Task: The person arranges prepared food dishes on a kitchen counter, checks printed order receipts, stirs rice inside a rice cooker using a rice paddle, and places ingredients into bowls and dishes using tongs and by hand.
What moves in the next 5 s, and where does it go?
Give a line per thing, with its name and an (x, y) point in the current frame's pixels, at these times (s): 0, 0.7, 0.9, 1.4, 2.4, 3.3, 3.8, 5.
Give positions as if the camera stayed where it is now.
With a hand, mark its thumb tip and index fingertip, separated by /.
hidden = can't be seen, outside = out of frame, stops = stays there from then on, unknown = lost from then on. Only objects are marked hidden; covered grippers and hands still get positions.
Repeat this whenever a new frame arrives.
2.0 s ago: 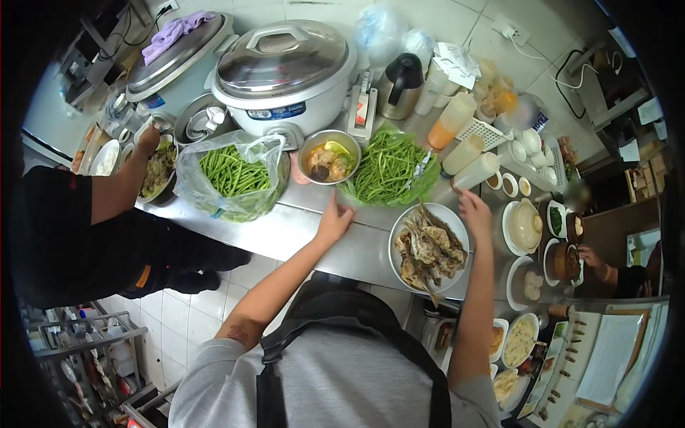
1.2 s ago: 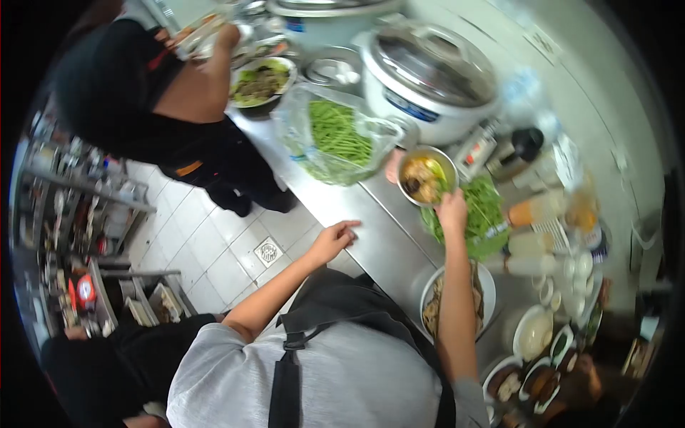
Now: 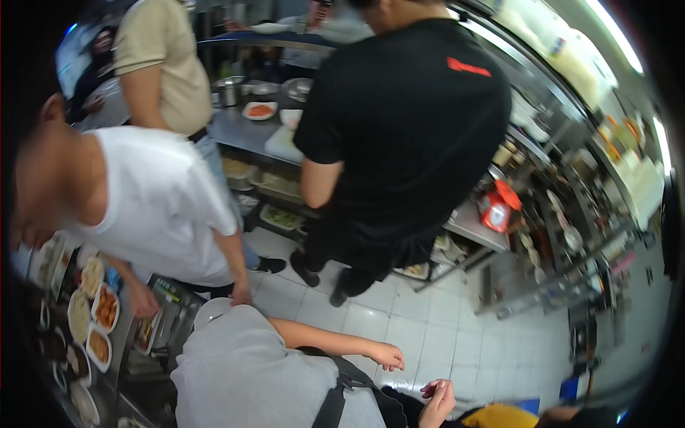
left hand: (399, 366)/(398, 372) (295, 379)/(301, 377) (258, 386)/(263, 379) (203, 403)/(193, 396) outside unknown
right hand: (442, 384)/(432, 388) (320, 373)/(323, 378) (246, 406)/(244, 403) outside outside (94, 399)/(104, 405) (103, 405)/(111, 408) (103, 405)/(113, 410)

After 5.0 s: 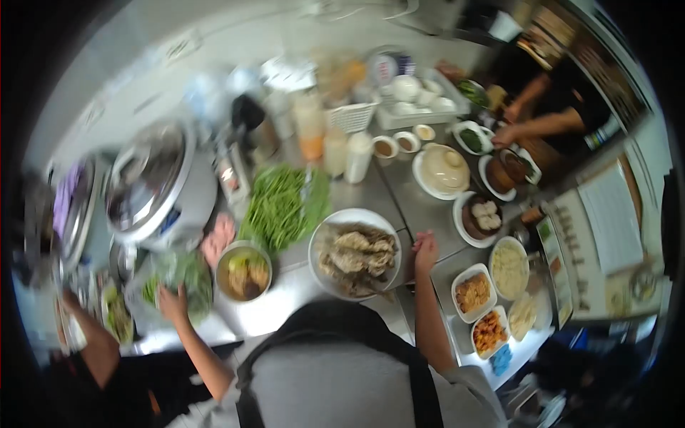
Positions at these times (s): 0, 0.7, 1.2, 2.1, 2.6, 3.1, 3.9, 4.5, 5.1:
steel bowl of meat in broth: (244, 272) (244, 272) (244, 272) (244, 272) (251, 257) (257, 249) stops
metal tongs: hidden hidden hidden hidden (126, 269) (126, 269) (119, 259) (145, 268) (169, 279)
small metal cup: (126, 262) (126, 262) (126, 262) (126, 262) (126, 262) (126, 262) (125, 260) (123, 256) (103, 257)
white rice paddle: (131, 251) (131, 251) (131, 251) (131, 251) (131, 251) (120, 251) (109, 276) (121, 267) (129, 263)
green bag of cut beans: (284, 207) (284, 207) (296, 191) (295, 185) stops
left hand: (180, 286)/(158, 281) (241, 238)/(239, 232) (268, 207)/(270, 202) (219, 240)/(216, 235) (113, 275)/(115, 274) (119, 269)/(119, 269) (119, 263)/(116, 257) (119, 259)/(115, 256) (97, 264)/(94, 254)
right hand: (430, 234)/(417, 238) (430, 192)/(418, 194) (262, 247)/(268, 232) (259, 236)/(263, 228) (262, 234)/(264, 223) (126, 270)/(127, 265) (117, 267)/(115, 250) (144, 283)/(148, 266) (173, 301)/(176, 284)

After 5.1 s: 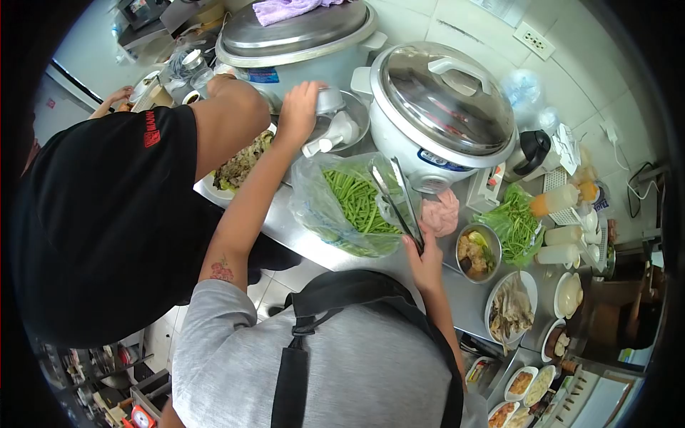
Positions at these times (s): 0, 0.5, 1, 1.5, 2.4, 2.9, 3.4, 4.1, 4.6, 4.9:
metal tongs: (399, 205) (439, 244) (505, 269) (501, 250) (509, 278) (468, 266) (460, 257) (499, 281) (501, 285) (473, 278)
small metal cup: (327, 102) (286, 90) (421, 209) (432, 255) stops
piece of cooked green vegetable: (481, 242) (481, 242) (481, 242) (481, 242) (500, 244) (442, 253) (431, 250) stops
dark mushroom: (466, 263) (466, 263) (466, 263) (466, 263) (466, 263) hidden hidden (472, 265) (475, 266) (442, 258)
left hand: (312, 100)/(323, 87) (270, 95)/(260, 87) (407, 197)/(402, 196) (424, 248)/(422, 242) (415, 242)/(413, 238) (409, 239)/(409, 240) (409, 245)/(411, 243) stops
right hand: (405, 237)/(418, 223) (438, 274)/(450, 261) (511, 288)/(517, 281) (515, 264)/(516, 258) (514, 299)/(521, 289) (486, 287)/(489, 275) (481, 277)/(482, 262) (512, 300)/(515, 291) (513, 302)/(517, 293) (487, 296)/(491, 286)

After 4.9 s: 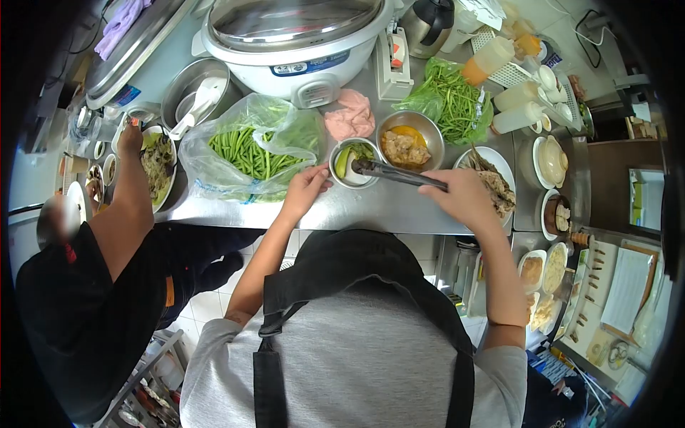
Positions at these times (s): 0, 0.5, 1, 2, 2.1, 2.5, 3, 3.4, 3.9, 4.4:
metal tongs: (402, 174) (390, 178) (385, 189) (393, 183) (414, 180) (440, 157) (415, 180) (389, 167) hidden hidden
left hand: (326, 172)/(329, 166) (323, 175)/(329, 167) (325, 177)/(330, 169) (324, 179)/(328, 169) (322, 179)/(326, 170) (323, 178)/(327, 170) (321, 179)/(325, 169) (319, 187)/(321, 177) (320, 202)/(326, 193) (336, 161)/(342, 173)
right hand: (424, 191)/(429, 177) (416, 192)/(416, 199) (410, 208)/(409, 187) (411, 198)/(418, 186) (427, 195)/(434, 186) (456, 167)/(458, 167) (439, 198)/(441, 190) (407, 183)/(415, 157) (219, 91)/(217, 88) (592, 36)/(583, 27)

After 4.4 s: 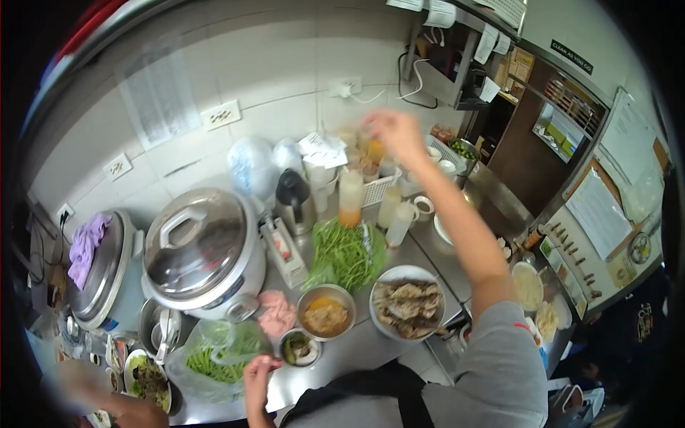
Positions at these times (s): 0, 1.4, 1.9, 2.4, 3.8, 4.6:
printed order receipt: (406, 3) (406, 3) (406, 3) (419, 26) (461, 301) (449, 302)
left hand: (266, 358)/(275, 362) (449, 28)/(439, 14) (474, 99)/(474, 86) (484, 54)/(485, 42) (472, 316)/(469, 310) (466, 318)/(462, 304)
right hand: (374, 124)/(365, 124) (495, 58)/(493, 58) (465, 55)/(464, 50) (471, 54)/(469, 48) (478, 314)/(477, 306) (491, 320)/(489, 312)

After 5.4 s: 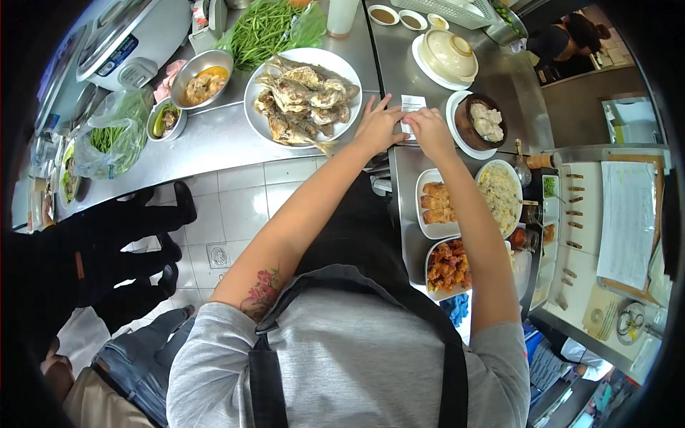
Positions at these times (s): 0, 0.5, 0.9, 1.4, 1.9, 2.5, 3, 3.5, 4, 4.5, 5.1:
printed order receipt: (413, 113) (413, 115) (417, 117) (414, 117) (415, 117) (414, 118) (414, 119) (414, 118) (382, 127) (264, 209) (359, 189)
printed paper slip: hidden hidden hidden hidden hidden hidden hidden hidden (378, 186) (372, 180) (319, 240)
right hand: (411, 121)/(409, 118) (419, 124)/(418, 122) (419, 128)/(416, 126) (416, 123)/(415, 122) (420, 123)/(417, 122) (428, 125)/(427, 124) (430, 127)/(430, 127) (429, 130)/(427, 131) (365, 190)/(374, 178) (361, 187)/(365, 180) (349, 230)/(356, 185)

